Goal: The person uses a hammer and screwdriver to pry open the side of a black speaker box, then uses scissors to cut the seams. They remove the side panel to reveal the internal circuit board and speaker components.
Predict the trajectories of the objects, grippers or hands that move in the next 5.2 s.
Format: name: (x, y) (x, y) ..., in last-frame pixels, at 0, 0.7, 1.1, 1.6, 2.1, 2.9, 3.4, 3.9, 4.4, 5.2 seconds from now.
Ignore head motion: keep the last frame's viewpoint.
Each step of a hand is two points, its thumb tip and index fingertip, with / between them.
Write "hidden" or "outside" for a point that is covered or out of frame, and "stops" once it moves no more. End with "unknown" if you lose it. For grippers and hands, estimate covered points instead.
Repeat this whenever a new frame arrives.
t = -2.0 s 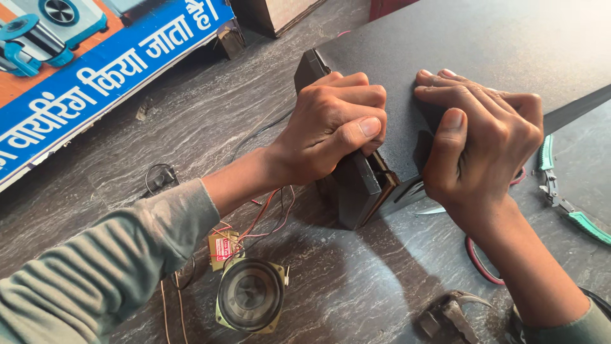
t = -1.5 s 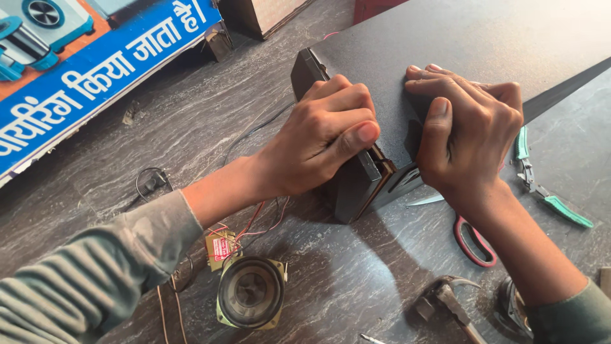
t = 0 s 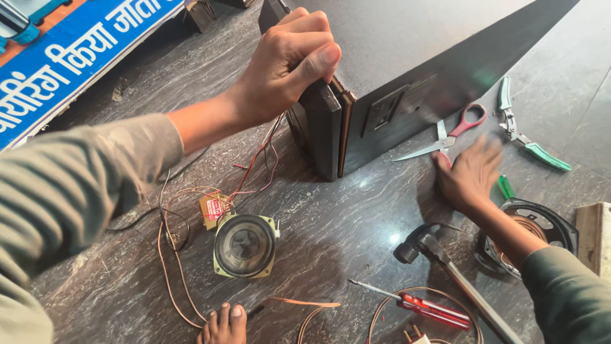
black speaker box: (415, 57) (415, 57) (415, 57) (415, 57) (415, 57) (389, 30) (379, 26) (398, 23) (391, 21) (405, 4)
black plastic speaker panel with circuit board: (310, 105) (322, 111) (320, 102) (335, 95) (345, 99) (362, 115) (355, 116) stops
red-handled scissors: (445, 143) (465, 160) (508, 103) (482, 97) outside outside outside outside outside outside
left hand: (333, 52)/(315, 79) (352, 40)/(328, 71) outside outside/(312, 12) outside/(318, 17) (324, 15)/(343, 15) (380, 78)/(287, 18) (373, 77)/(299, 26) (370, 78)/(305, 22) (370, 78)/(303, 20)
right hand: (432, 152)/(489, 129) (458, 173)/(458, 173) (472, 128)/(480, 101) (475, 118)/(468, 107) (425, 6)/(422, 41) outside outside/(436, 11) (412, 1)/(403, 35) outside/(358, 9) outside/(331, 1)

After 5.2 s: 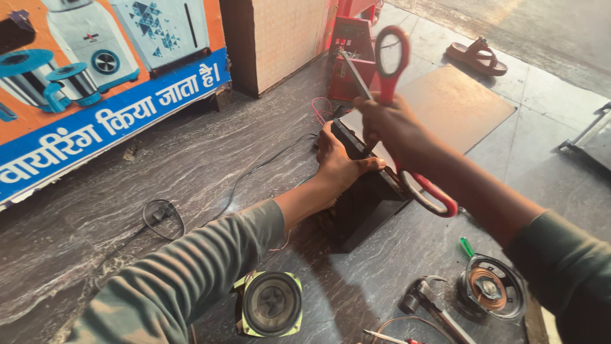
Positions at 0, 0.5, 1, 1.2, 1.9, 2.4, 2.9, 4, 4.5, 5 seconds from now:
black plastic speaker panel with circuit board: (365, 191) (363, 191) (359, 192) (356, 193) (356, 193) (352, 190) (352, 190) (349, 182) stops
red-handled scissors: (380, 115) (406, 122) (368, 110) (364, 107) (393, 120) (382, 108) (352, 95) (370, 91) (350, 85) (364, 94)
left hand: (385, 165)/(330, 121) (382, 164)/(333, 121) (377, 164)/(330, 120) (375, 162)/(329, 118) (372, 161)/(331, 119) (371, 163)/(330, 118) (373, 159)/(328, 117) (364, 159)/(327, 112) stops
right hand: (362, 97)/(367, 118) (397, 87)/(404, 101) (348, 90)/(350, 106) (346, 91)/(349, 108) (384, 87)/(391, 100) (373, 77)/(381, 90) (338, 80)/(339, 97) (360, 68)/(366, 77) (333, 72)/(333, 86) (347, 75)/(349, 87)

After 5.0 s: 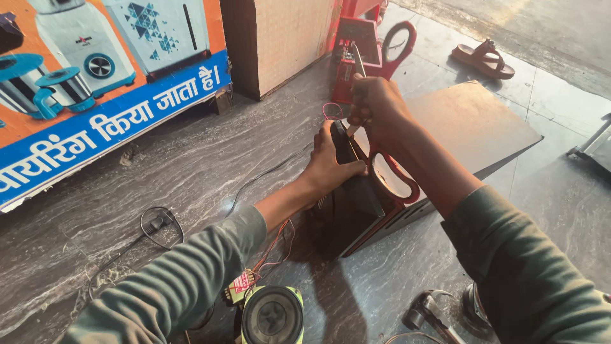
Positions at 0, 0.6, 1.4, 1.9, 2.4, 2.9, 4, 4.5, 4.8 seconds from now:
black speaker box: (444, 148) (442, 152) (445, 159) (450, 163) (454, 160) (454, 161) (442, 188) stops
black plastic speaker panel with circuit board: (353, 191) (350, 192) (340, 193) (336, 193) (330, 195) (332, 196) (336, 204) (332, 206) (329, 201)
red-handled scissors: (369, 100) (386, 108) (354, 95) (391, 103) (374, 101) (347, 90) (456, 149) (458, 274) (436, 305)
left hand: (366, 172)/(331, 118) (366, 171)/(334, 120) (358, 170)/(341, 124) (353, 168)/(336, 128) (349, 169)/(333, 124) (348, 170)/(330, 121) (375, 188)/(366, 194) (375, 198)/(367, 200) (365, 221)/(356, 214)
right hand: (352, 80)/(354, 92) (377, 71)/(380, 83) (341, 82)/(345, 91) (389, 70)/(391, 77) (365, 76)/(365, 89) (329, 73)/(331, 82) (427, 130)/(456, 134) (445, 256)/(464, 264) (404, 273)/(410, 242)

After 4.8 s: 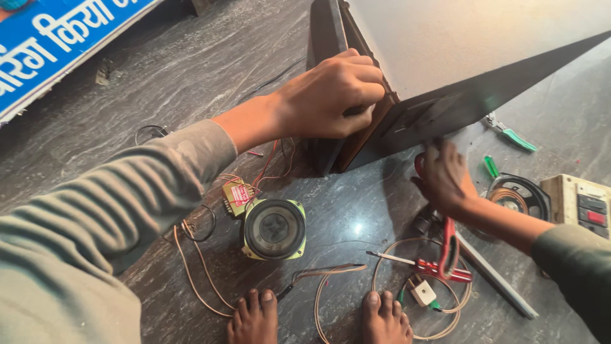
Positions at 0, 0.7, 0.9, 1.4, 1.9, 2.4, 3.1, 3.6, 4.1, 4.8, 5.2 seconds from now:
black speaker box: (473, 57) (473, 57) (472, 48) (443, 45) (437, 47) (425, 49) (417, 68) stops
black plastic speaker panel with circuit board: (327, 96) (324, 87) (323, 96) (324, 106) (327, 114) (329, 120) (339, 125) (329, 125) (326, 132) (307, 132) (299, 134)
left hand: (370, 117)/(360, 108) (361, 100)/(337, 92) (361, 78)/(334, 69) (313, 8)/(288, 23) (310, 13)/(285, 29) (298, 16)/(274, 34) (313, 32)/(287, 47) (303, 37)/(278, 52) (294, 35)/(272, 52) (270, 31)/(261, 62) (247, 37)/(240, 72)
right hand: (414, 181)/(423, 149) (356, 171)/(334, 161) (363, 170)/(344, 158) (390, 145)/(360, 145) (401, 146)/(433, 85) (374, 153)/(418, 91) (384, 167)/(381, 136) (351, 205)/(365, 171) (357, 194)/(367, 173) (333, 213)/(335, 188) (321, 221)/(319, 191)

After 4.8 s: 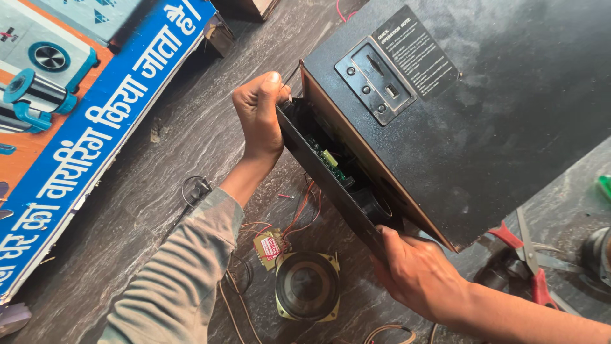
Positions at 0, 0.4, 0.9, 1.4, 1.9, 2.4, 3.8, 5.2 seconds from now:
black plastic speaker panel with circuit board: (334, 177) (325, 180) (323, 178) (325, 176) (322, 177) (323, 174) stops
left hand: (274, 77)/(272, 109) (250, 92)/(252, 125) (227, 88)/(259, 96) (227, 80)/(273, 114) (228, 93)/(270, 105) (231, 94)/(276, 101) (259, 101)/(272, 102) (246, 99)/(269, 108)
right hand: (377, 262)/(377, 233) (364, 271)/(358, 237) (357, 274)/(350, 236) (362, 266)/(355, 232) (352, 269)/(342, 233) (350, 270)/(336, 231) (394, 245)/(383, 230) (398, 227)/(377, 214)

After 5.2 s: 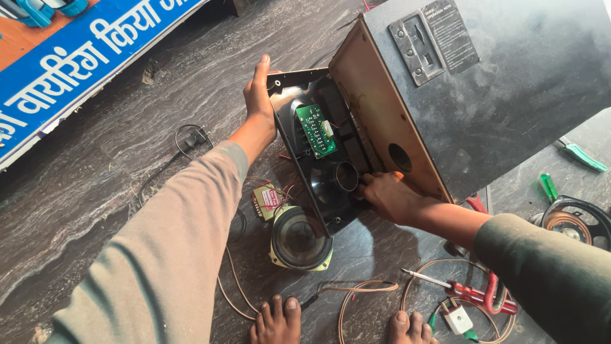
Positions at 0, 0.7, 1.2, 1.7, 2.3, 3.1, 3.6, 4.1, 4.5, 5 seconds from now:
black plastic speaker panel with circuit board: (323, 148) (326, 149) (333, 150) (332, 151) (333, 150) (332, 152) (344, 157) (346, 155) (346, 154) (350, 150)
left hand: (263, 58)/(279, 75) (247, 68)/(304, 89) (279, 74)/(289, 94) (297, 93)/(292, 112) (299, 94)/(311, 110) (302, 121)/(304, 121) (314, 129)/(315, 129) (313, 128)/(314, 132) (308, 128)/(305, 127) (318, 111)/(314, 123)
right hand: (376, 206)/(359, 193) (370, 175)/(367, 169) (333, 168)/(339, 140) (333, 173)/(336, 143) (333, 171)/(338, 142) (337, 172)/(336, 145) (359, 180)/(348, 148) (368, 178)/(367, 174) (371, 175)/(369, 174) (346, 152)/(348, 124)

